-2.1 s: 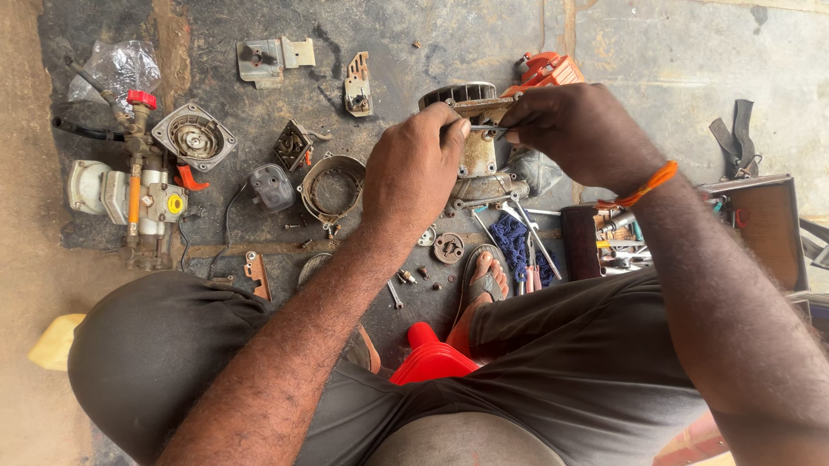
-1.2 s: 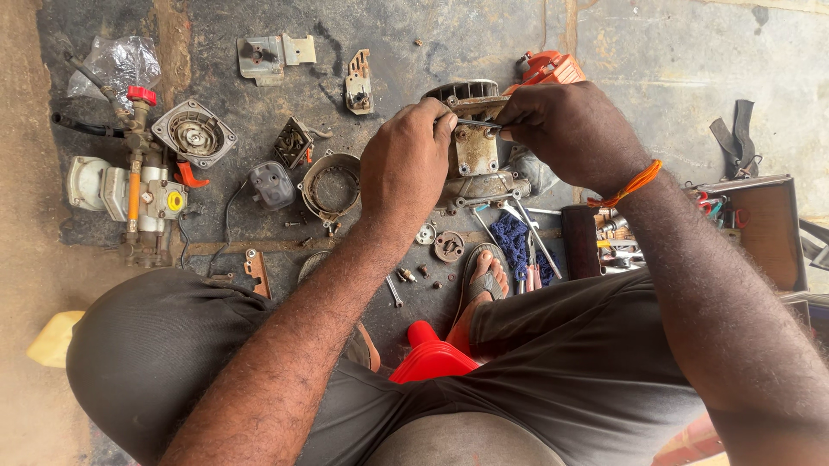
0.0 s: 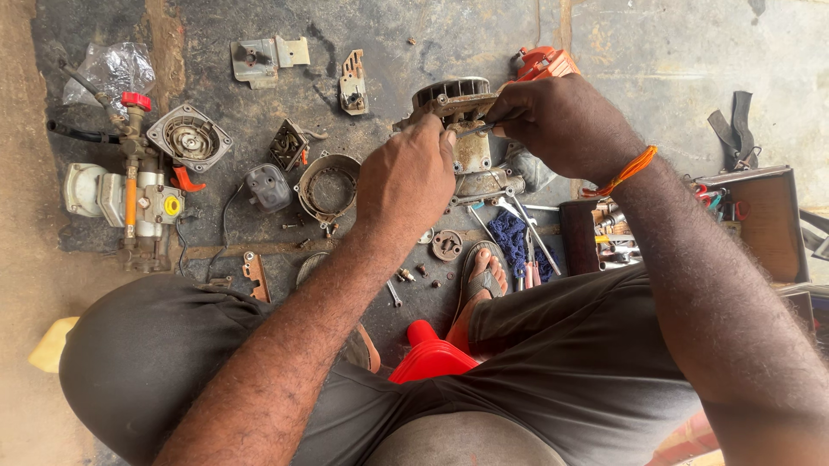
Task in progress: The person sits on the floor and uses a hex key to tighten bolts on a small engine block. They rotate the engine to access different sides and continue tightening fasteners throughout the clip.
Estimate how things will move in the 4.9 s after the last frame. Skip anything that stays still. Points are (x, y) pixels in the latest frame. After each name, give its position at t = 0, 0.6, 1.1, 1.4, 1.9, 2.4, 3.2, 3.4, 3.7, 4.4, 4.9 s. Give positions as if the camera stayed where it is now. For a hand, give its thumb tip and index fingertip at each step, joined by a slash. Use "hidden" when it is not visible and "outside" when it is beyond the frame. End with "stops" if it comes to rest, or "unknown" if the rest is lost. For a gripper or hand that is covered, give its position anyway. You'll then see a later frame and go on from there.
L-shaped metal hex key: (477, 129) (496, 156) (504, 123) (495, 121) (506, 124) (480, 122) (473, 118) (471, 119) (469, 119) (486, 143) (492, 149)
left hand: (450, 136)/(435, 139) (494, 182)/(472, 190) (497, 197)/(469, 191) (500, 196)/(470, 192) (518, 172)/(481, 148) (470, 126)/(457, 126) (449, 121)/(437, 119) (444, 121)/(434, 118) (443, 117)/(433, 118) (477, 168)/(461, 170) (493, 173)/(473, 185)
right hand: (498, 129)/(495, 120) (490, 138)/(502, 151) (505, 133)/(512, 114) (500, 114)/(499, 105) (511, 119)/(511, 88) (510, 129)/(503, 114) (501, 124)/(500, 114) (498, 123)/(498, 114) (495, 125)/(495, 118) (505, 111)/(513, 121) (495, 117)/(504, 140)

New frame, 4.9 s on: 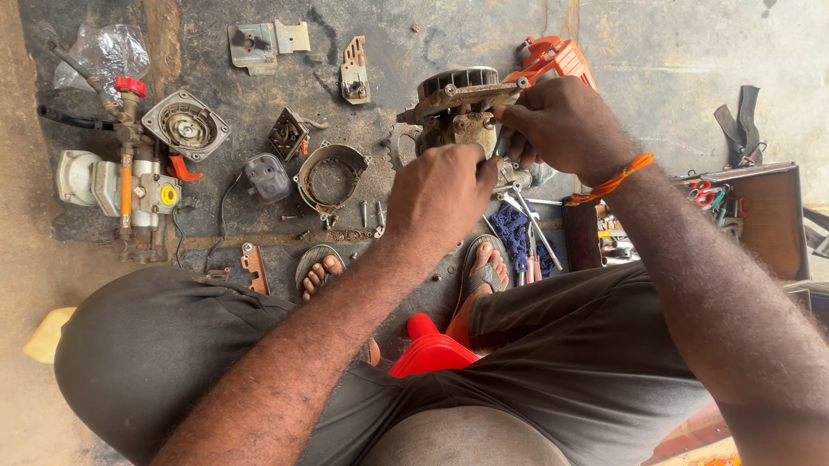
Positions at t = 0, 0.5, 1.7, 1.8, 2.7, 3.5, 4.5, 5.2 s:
L-shaped metal hex key: (497, 142) (501, 137) (500, 119) (500, 117) (499, 115) (487, 113) (481, 106) (480, 106)
left hand: (498, 168)/(477, 180) (494, 170)/(467, 150) (482, 202)/(457, 135) (483, 203)/(456, 139) (487, 202)/(459, 136) (481, 119)/(464, 125) (458, 102)/(446, 104) (456, 102)/(442, 103)
right hand: (501, 109)/(509, 133) (494, 122)/(508, 134) (495, 119)/(506, 110) (495, 118)/(504, 106) stops

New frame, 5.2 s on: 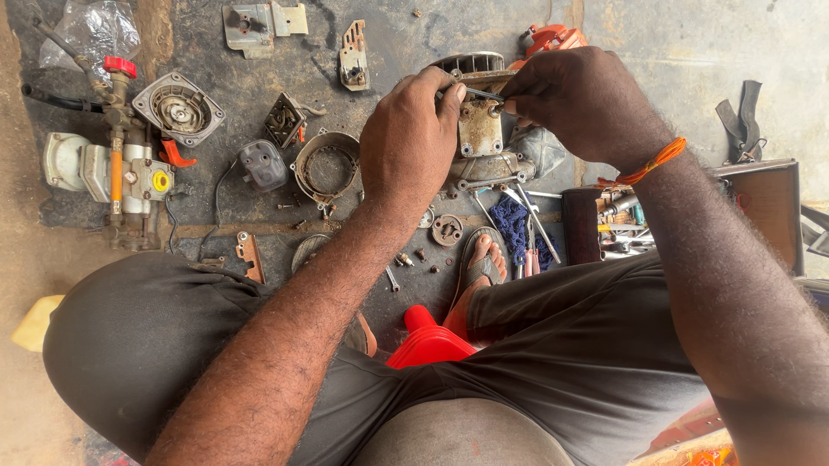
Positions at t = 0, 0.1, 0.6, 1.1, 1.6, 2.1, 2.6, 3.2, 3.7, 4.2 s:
L-shaped metal hex key: (483, 95) (484, 94) (482, 98) (491, 109) (489, 119) (497, 126) (499, 134) (518, 137) (519, 100) (525, 85)
left hand: (458, 90)/(445, 91) (459, 91)/(445, 94) (460, 96)/(444, 105) (470, 124)/(448, 124) (481, 139)/(462, 140) (491, 147)/(469, 150) (498, 160)/(475, 165) (487, 187)/(458, 131) (485, 190)/(457, 129) (495, 179)/(454, 132)
right hand: (513, 107)/(513, 92) (513, 105)/(515, 92) (510, 102)/(512, 91) (515, 101)/(510, 95) (519, 93)/(532, 102) (507, 96)/(517, 117) (502, 105)/(517, 122) (508, 114)/(521, 110) (525, 105)/(523, 91) (533, 88)/(538, 62)

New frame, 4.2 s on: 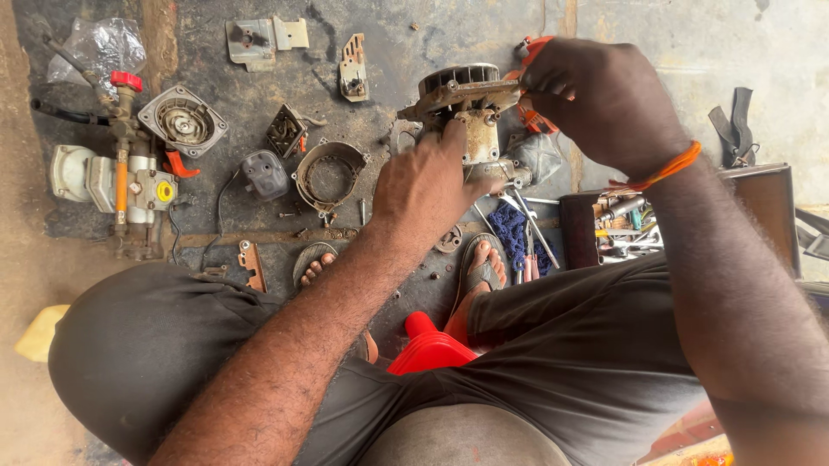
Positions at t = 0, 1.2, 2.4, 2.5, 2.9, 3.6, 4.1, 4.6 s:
L-shaped metal hex key: (521, 93) (492, 119) (485, 110) (485, 109) (486, 109) (487, 127) (493, 132) (510, 121)
left hand: (493, 185)/(452, 139) (487, 137)/(467, 132) (461, 108)/(452, 102) (461, 108)/(450, 103) (466, 111)/(452, 107) (480, 146)/(464, 137) (494, 152)/(476, 141) (501, 175)/(481, 163)
right hand: (529, 96)/(533, 71) (528, 92)/(510, 100) (510, 119)/(511, 108) (512, 117)/(513, 106) (512, 114)/(511, 104) (507, 118)/(506, 104) (512, 114)/(523, 111) (518, 124)/(531, 109)

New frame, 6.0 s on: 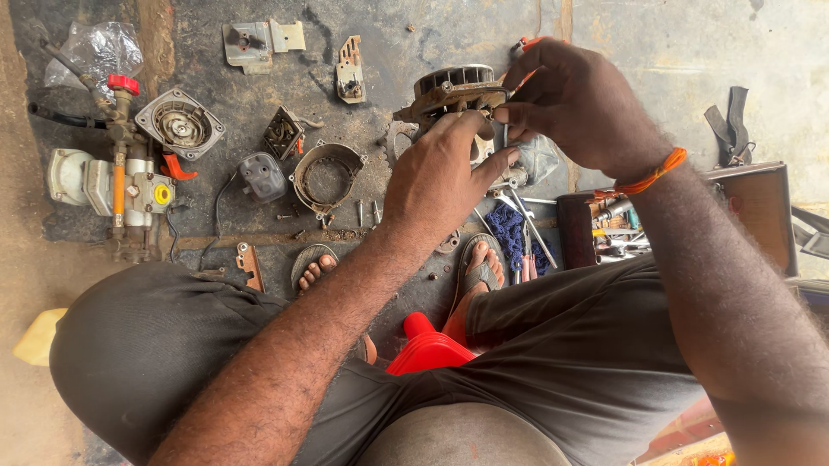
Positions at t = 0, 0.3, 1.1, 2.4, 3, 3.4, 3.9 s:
L-shaped metal hex key: (505, 119) (489, 112) (482, 109) (489, 126) (484, 130) (483, 128) (497, 146)
left hand: (512, 157)/(482, 140) (479, 123)/(467, 124) (465, 107)/(451, 110) (479, 147)/(462, 148) (474, 150)/(458, 149) (475, 149)/(462, 140) (504, 172)/(479, 150)
right hand: (505, 114)/(510, 89) (512, 103)/(502, 90) (507, 113)/(503, 102) (511, 112)/(514, 103) (503, 112)/(508, 106) (501, 112)/(508, 107) (493, 136)/(509, 132)

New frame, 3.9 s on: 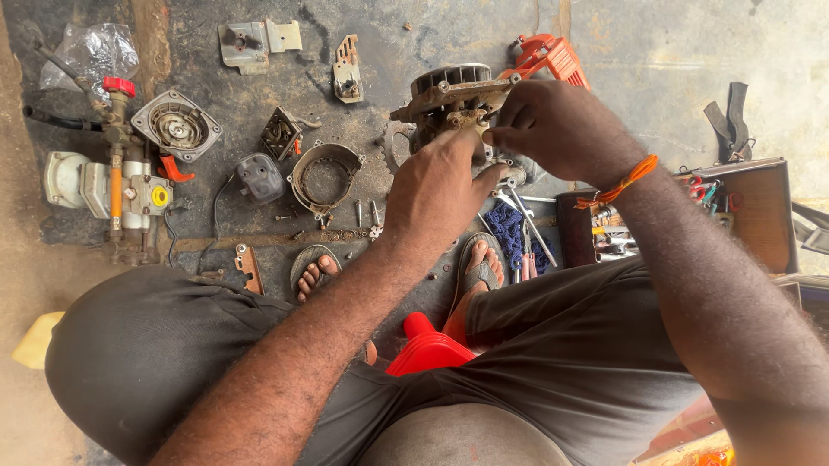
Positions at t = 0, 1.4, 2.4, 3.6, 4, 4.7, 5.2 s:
L-shaped metal hex key: (495, 145) (468, 88) (453, 70) stops
left hand: (503, 171)/(477, 150) (476, 118)/(461, 125) (465, 97)/(449, 105) stops
right hand: (491, 135)/(507, 131) (505, 97)/(515, 100) (481, 122)/(490, 97) (486, 126)/(496, 105) (484, 120)/(482, 97) (485, 119)/(477, 95) (484, 118)/(492, 104)

